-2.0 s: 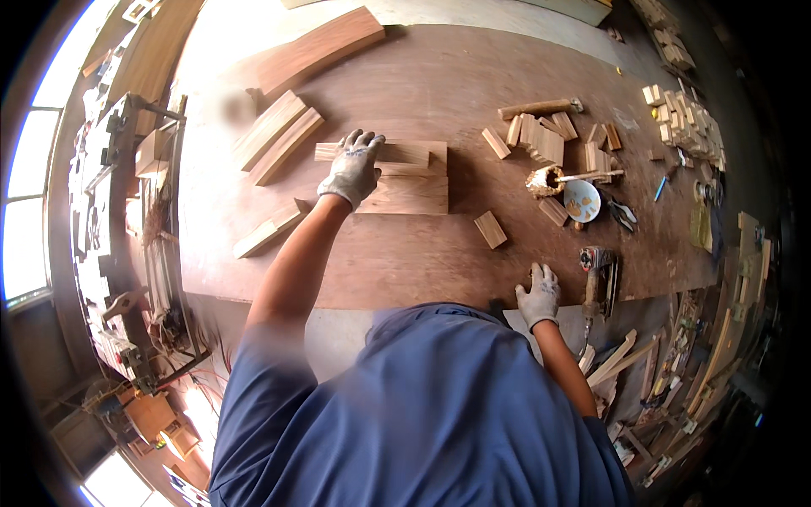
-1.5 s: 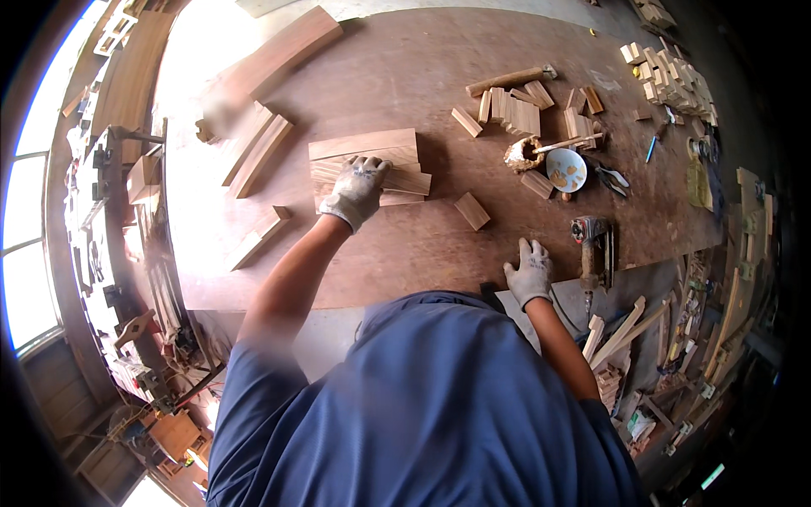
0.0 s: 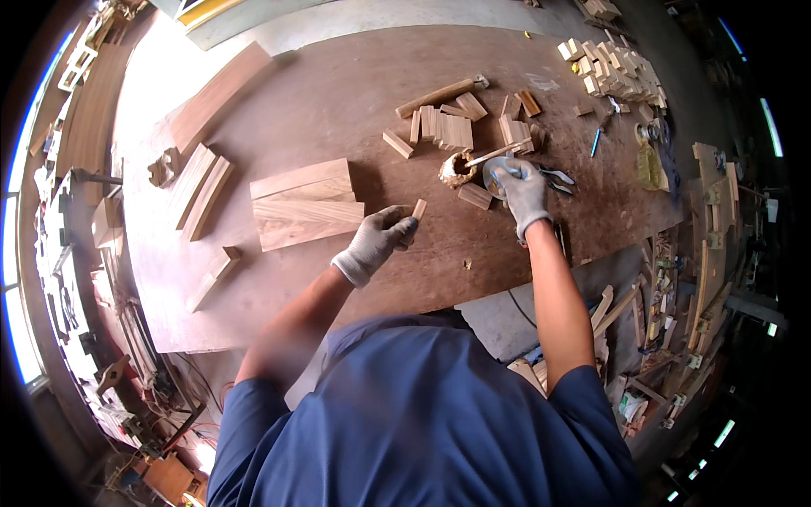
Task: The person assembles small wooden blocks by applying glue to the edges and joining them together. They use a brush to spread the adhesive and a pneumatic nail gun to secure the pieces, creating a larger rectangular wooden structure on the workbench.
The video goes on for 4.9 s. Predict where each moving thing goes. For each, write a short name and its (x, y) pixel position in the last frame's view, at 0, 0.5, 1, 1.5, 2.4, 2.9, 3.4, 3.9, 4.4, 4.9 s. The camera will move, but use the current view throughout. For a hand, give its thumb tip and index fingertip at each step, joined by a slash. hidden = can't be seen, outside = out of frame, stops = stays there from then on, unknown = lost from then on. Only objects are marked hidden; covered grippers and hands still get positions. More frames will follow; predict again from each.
small wooden block: (417, 213) (424, 200) (422, 194) (421, 191) (441, 187) (437, 185) (436, 184) (431, 182) (425, 182) (420, 176)
wooden glue brush: (498, 152) (502, 156) (503, 165) (515, 166) (518, 180) (511, 189) (514, 188) (509, 197) (515, 189) (503, 216)
left hand: (412, 220)/(417, 215) (421, 188)/(430, 195) (411, 183)/(426, 187) (408, 180)/(427, 184) (425, 172)/(452, 178) (419, 171)/(445, 178) (420, 173)/(443, 177) (415, 173)/(437, 176) (408, 172)/(434, 175) (401, 166)/(428, 168)
right hand: (494, 166)/(499, 168) (489, 159)/(487, 161) (493, 162)/(491, 166) (516, 160)/(511, 164) (535, 178)/(522, 175) (525, 188)/(514, 184) (534, 189)/(522, 185) (528, 196)/(517, 194) (521, 194)/(514, 183) (508, 223)/(500, 214)

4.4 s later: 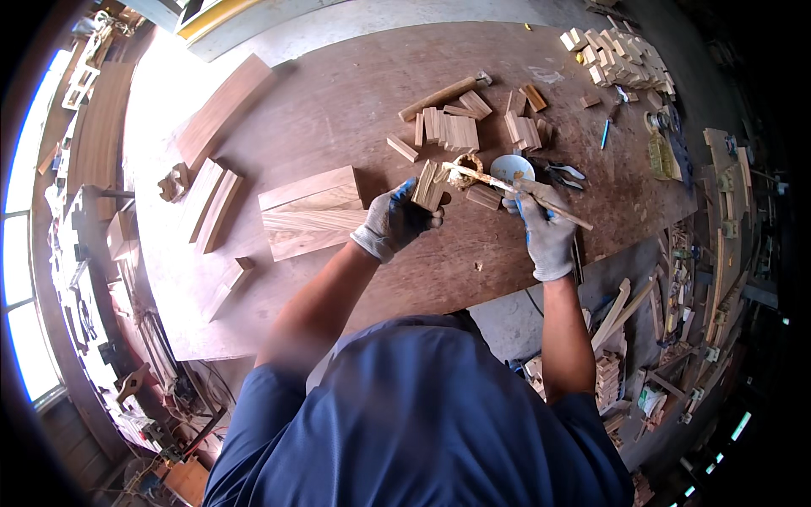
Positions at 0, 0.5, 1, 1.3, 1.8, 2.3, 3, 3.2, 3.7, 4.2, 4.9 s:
small wooden block: (431, 185) (425, 180) (423, 184) (425, 185) (424, 181) (425, 180) (415, 171) (417, 172) (415, 169) (384, 189) (363, 221)
wooden glue brush: (517, 191) (504, 222) (509, 195) (511, 188) (498, 208) (491, 215) (495, 226) (494, 217) (477, 233) (522, 160) (501, 152)
left hand: (411, 178)/(438, 178) (404, 171)/(431, 172) (402, 176)/(430, 177) (403, 177)/(431, 179) (403, 173)/(430, 176) (406, 170)/(430, 175) (395, 165)/(421, 166) (395, 165)/(423, 167) (394, 162)/(420, 164) (373, 186)/(386, 179) (343, 233)/(355, 205)
right hand: (525, 195)/(518, 184) (512, 226)/(504, 217) (522, 197)/(511, 191) (520, 192)/(511, 183) (506, 214)/(496, 204) (500, 223)/(490, 213) (505, 241)/(496, 226) (503, 231)/(493, 216) (486, 246)/(473, 235) (519, 156)/(517, 158) (468, 248)/(475, 230)

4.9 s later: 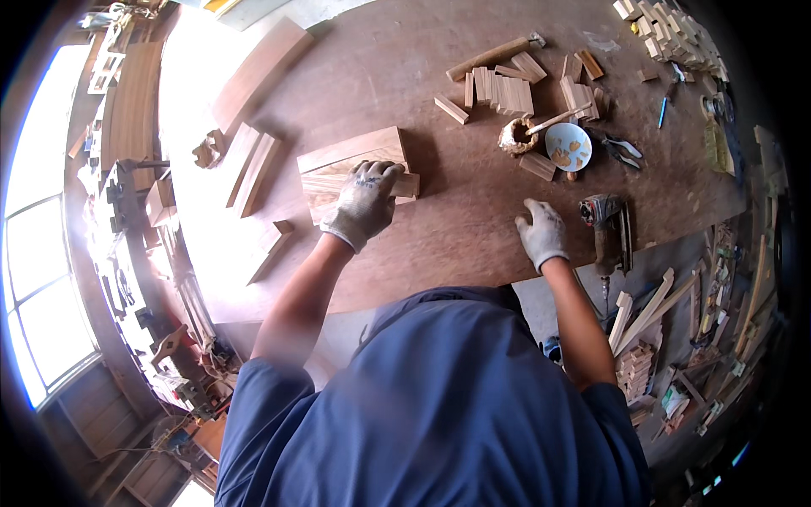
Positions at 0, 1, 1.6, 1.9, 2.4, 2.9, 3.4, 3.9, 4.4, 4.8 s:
pneumatic nail gun: (604, 221) (604, 221) (605, 211) (607, 213) (568, 206) (472, 206) (468, 201) (467, 201) (468, 201) (483, 206)
left hand: (387, 197)/(400, 168) (403, 200)/(409, 169) (400, 194)/(408, 174) (399, 194)/(408, 176) (404, 205)/(411, 174) (405, 204)/(409, 181) (402, 203)/(407, 182) (403, 202)/(407, 182) (405, 202)/(409, 182) (411, 202)/(414, 183)
right hand: (519, 219)/(527, 201) (549, 221)/(560, 205) (592, 228)/(621, 212) (592, 229)/(620, 218) (556, 228)/(560, 220) (472, 234)/(473, 226) (470, 230)/(471, 225) (469, 231)/(471, 224) (470, 230)/(471, 223) (484, 230)/(486, 220)

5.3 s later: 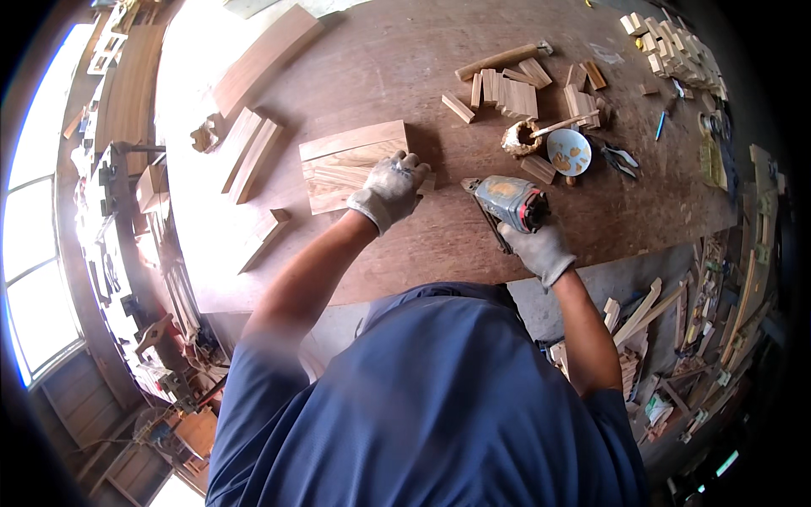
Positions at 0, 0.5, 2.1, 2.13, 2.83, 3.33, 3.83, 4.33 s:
long wooden strip: (364, 176) (363, 180) (361, 182) (361, 181) (345, 178) (345, 179) (346, 179) (343, 172)
small wooden block: (427, 181) (424, 185) (424, 184) (425, 184) (399, 188) stops
pneumatic nail gun: (511, 203) (484, 205) (488, 203) (488, 203) (480, 199) (475, 200) (457, 189) (482, 221)
left hand: (419, 195)/(424, 170) (418, 194)/(424, 170) (417, 194)/(424, 172) (417, 194)/(423, 173) (390, 199)/(399, 176) stops
right hand: (502, 226)/(507, 213) (483, 227)/(482, 222) (485, 225)/(484, 222) (485, 225)/(484, 223) (478, 223)/(481, 220) (477, 224)/(479, 220) (464, 214)/(467, 212) (483, 245)/(483, 236)

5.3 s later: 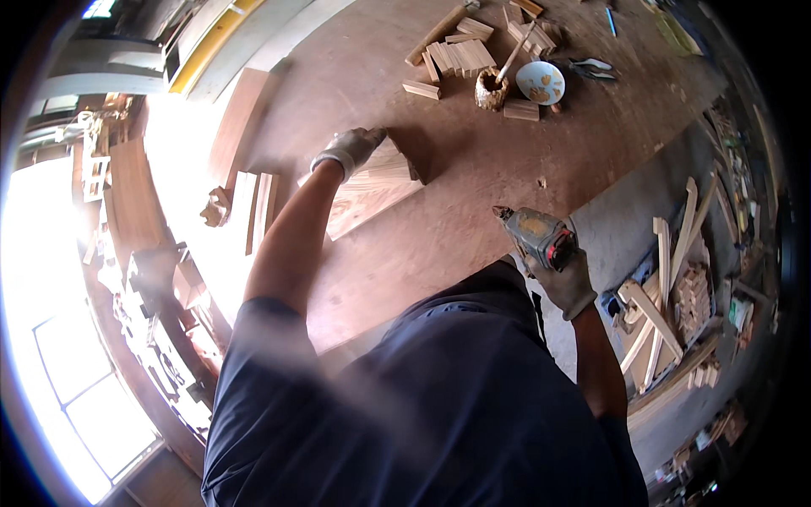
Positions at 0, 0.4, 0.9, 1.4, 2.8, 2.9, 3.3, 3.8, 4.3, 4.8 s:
long wooden strip: (361, 181) (361, 181) (367, 221) (365, 221) (364, 221) (364, 220) (364, 221) (366, 221) (373, 211) (376, 213)
pneumatic nail gun: (541, 237) (507, 271) (482, 275) (469, 267) (469, 267) (469, 267) (469, 267) (490, 270) (522, 244) (523, 227)
wide wooden board: (365, 184) (378, 213) (371, 210) stops
left hand: (382, 137)/(371, 139) (421, 179)/(414, 172) (412, 252)/(425, 222) (412, 244)/(421, 222) (412, 245)/(420, 223) (410, 244)/(419, 224) (414, 246)/(423, 224) (416, 244)/(421, 225) (423, 227)/(426, 212) (432, 224)/(439, 214)
right hand: (530, 258)/(533, 246) (495, 291)/(500, 281) (479, 295)/(486, 279) (469, 287)/(476, 263) (467, 288)/(472, 260) (466, 289)/(472, 260) (467, 290)/(473, 259) (481, 292)/(489, 273) (511, 273)/(518, 258) (519, 251)/(524, 242)

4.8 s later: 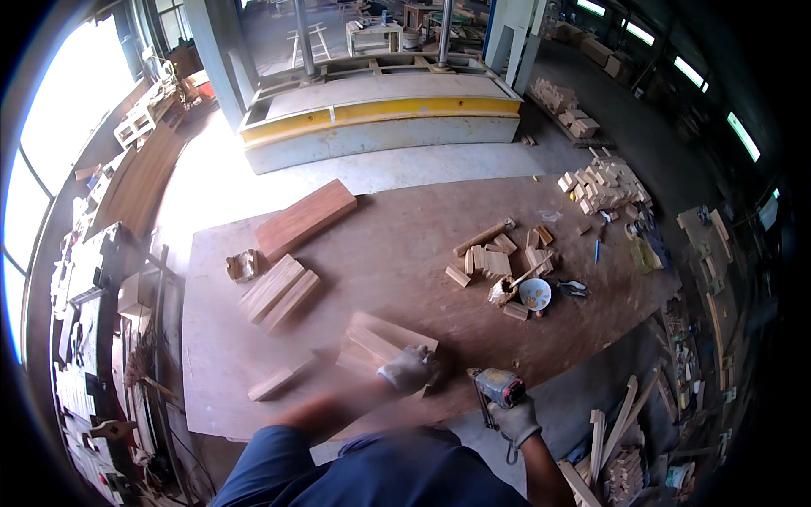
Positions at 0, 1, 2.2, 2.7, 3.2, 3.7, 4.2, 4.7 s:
pneumatic nail gun: (499, 387) (489, 324) (412, 326) (404, 329) stops
left hand: (428, 373)/(435, 367) (449, 375)/(446, 372) (456, 385)/(462, 369) (459, 378)/(463, 361) (465, 381)/(473, 366) (458, 379)/(464, 360) (453, 384)/(456, 369) (452, 377)/(458, 358)
right hand: (493, 402)/(497, 398) (486, 352)/(486, 347) (425, 344)/(440, 341) stops

